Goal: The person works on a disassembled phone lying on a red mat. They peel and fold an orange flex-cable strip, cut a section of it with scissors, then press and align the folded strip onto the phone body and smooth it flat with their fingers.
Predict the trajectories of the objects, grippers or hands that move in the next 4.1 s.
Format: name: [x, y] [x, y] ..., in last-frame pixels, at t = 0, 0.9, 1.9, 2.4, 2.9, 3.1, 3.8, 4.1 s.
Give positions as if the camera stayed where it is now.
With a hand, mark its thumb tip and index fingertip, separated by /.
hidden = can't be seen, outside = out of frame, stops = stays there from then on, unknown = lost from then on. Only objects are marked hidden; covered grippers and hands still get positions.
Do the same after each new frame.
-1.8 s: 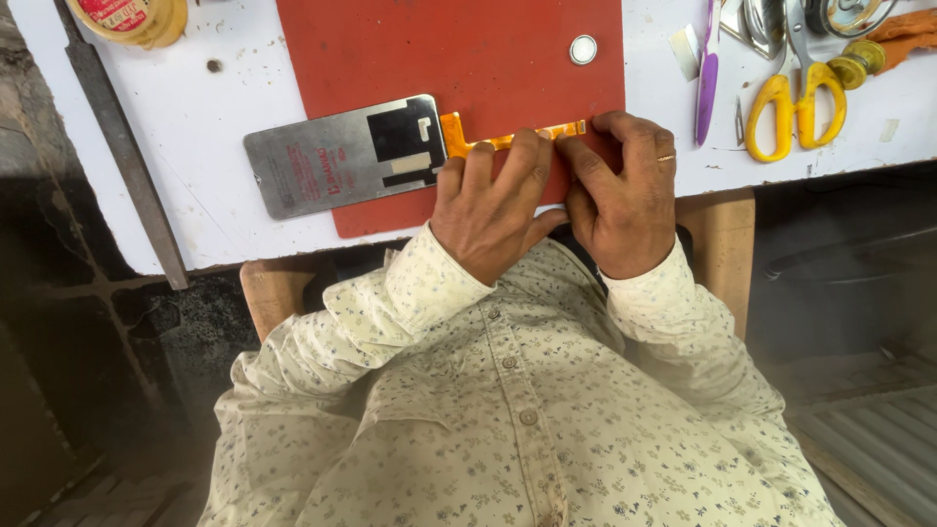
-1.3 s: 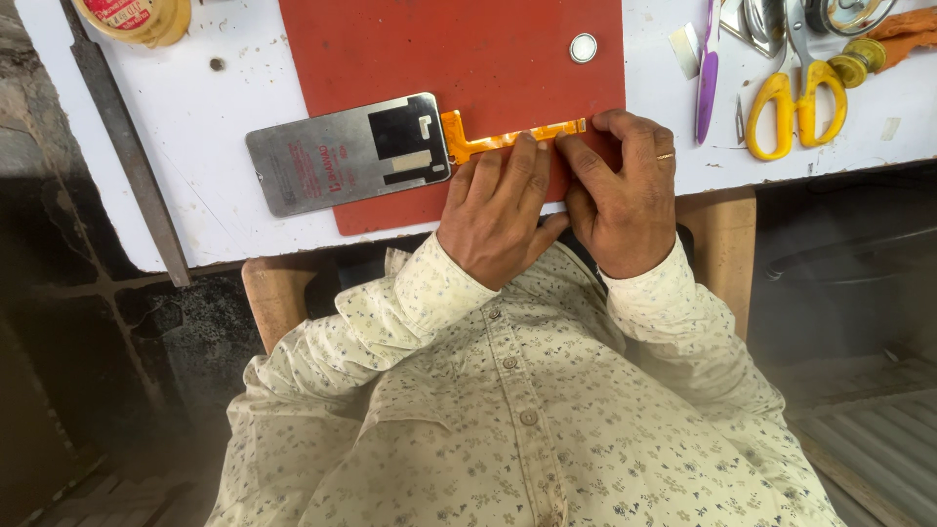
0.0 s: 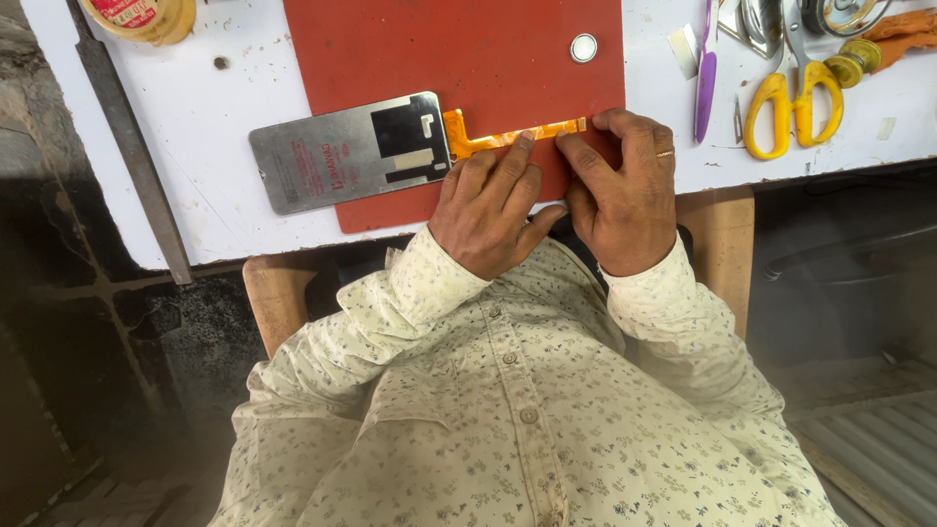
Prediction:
phone display panel with orange flex cable: [350, 152] [351, 153] [349, 157] [349, 157] [355, 139] [356, 140] [370, 142] [370, 142]
left hand: [558, 210]/[530, 169] [558, 207]/[530, 170] [524, 502]/[512, 476] [550, 421]/[564, 389] [526, 207]/[509, 123] [529, 212]/[511, 127] [552, 208]/[534, 129] [553, 210]/[535, 129]
right hand: [581, 174]/[567, 136] [583, 174]/[567, 133] [580, 153]/[589, 128] [582, 142]/[593, 121] [577, 119]/[591, 93] [573, 122]/[592, 104] [592, 124]/[609, 104] [592, 121]/[607, 106]

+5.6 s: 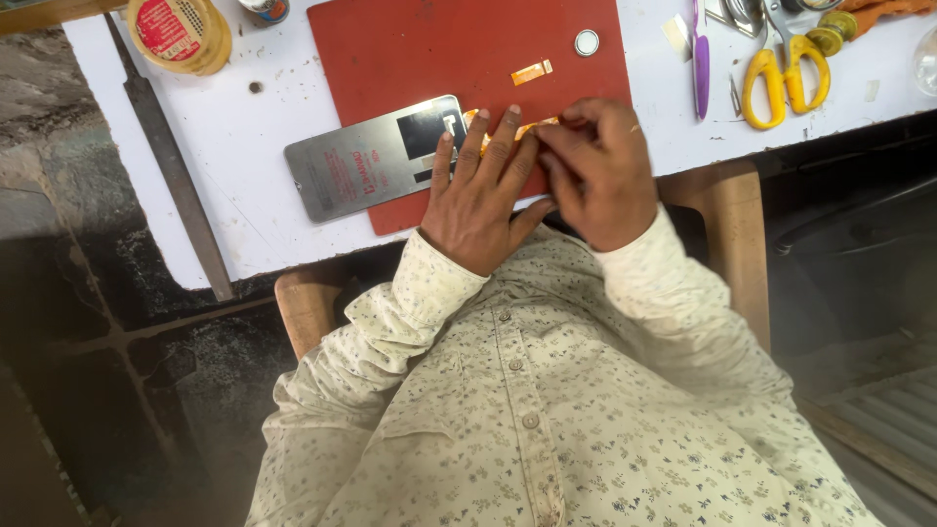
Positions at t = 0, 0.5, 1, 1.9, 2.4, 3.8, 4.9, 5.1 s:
phone display panel with orange flex cable: [378, 158] [389, 157] [382, 159] [388, 172] [364, 178] [381, 175] [382, 184] [381, 188]
thin scalpel blade: [735, 97] [735, 97] [735, 97] [735, 97] [735, 97] [693, 163] [572, 128] [572, 128]
left hand: [553, 208]/[531, 130] [439, 168]/[385, 94] [387, 223]/[353, 130] [369, 235]/[363, 165] [499, 209]/[486, 129] [562, 213]/[542, 125] [559, 222]/[543, 140] [558, 226]/[544, 143]
right hand: [551, 152]/[548, 121] [546, 172]/[542, 125] [541, 177]/[542, 128] [516, 184]/[536, 127] [681, 146]/[698, 135] [701, 175]/[698, 174] [584, 160]/[588, 145] [585, 161]/[588, 151]

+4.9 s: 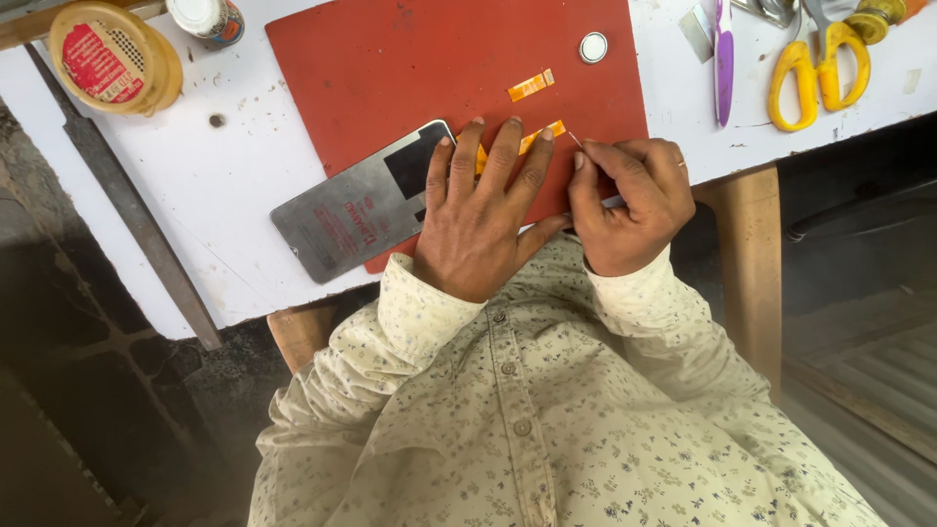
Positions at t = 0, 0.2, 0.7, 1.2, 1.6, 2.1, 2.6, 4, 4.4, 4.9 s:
right hand: [586, 157]/[591, 142] [588, 157]/[591, 148] [580, 160]/[581, 155] [577, 158]/[576, 155] [578, 156]/[579, 154] [582, 154]/[589, 144] [579, 160]/[583, 157] stops

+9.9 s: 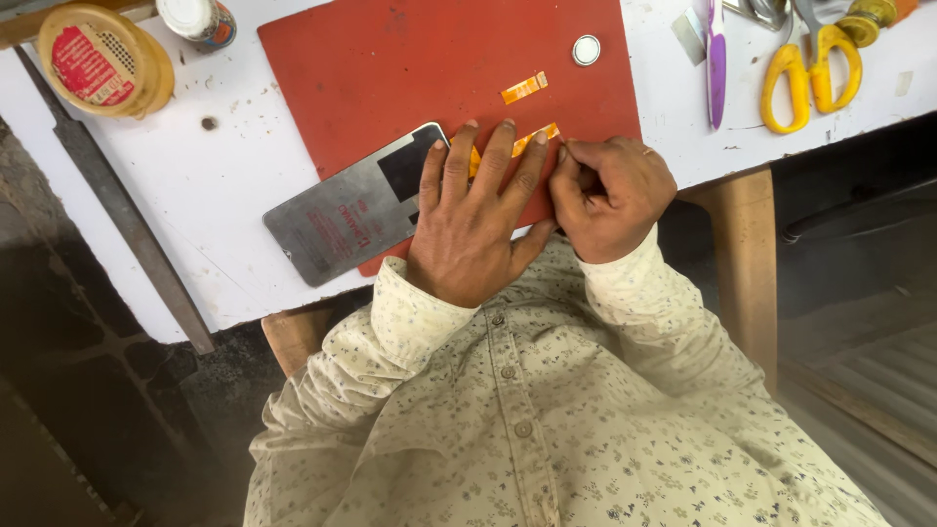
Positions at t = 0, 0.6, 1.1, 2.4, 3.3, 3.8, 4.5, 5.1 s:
thin scalpel blade: [562, 141] [641, 73] stops
flat rectangular razor blade: [690, 37] [690, 37] [687, 31] [659, 126] [632, 114] [576, 141] [574, 137] [566, 140]
right hand: [570, 149]/[576, 152] [651, 84]/[664, 90] [687, 56]/[704, 46] [667, 138]/[674, 116] [622, 123]/[651, 85] [582, 149]/[585, 127] [582, 150]/[582, 131] [578, 152]/[576, 135]

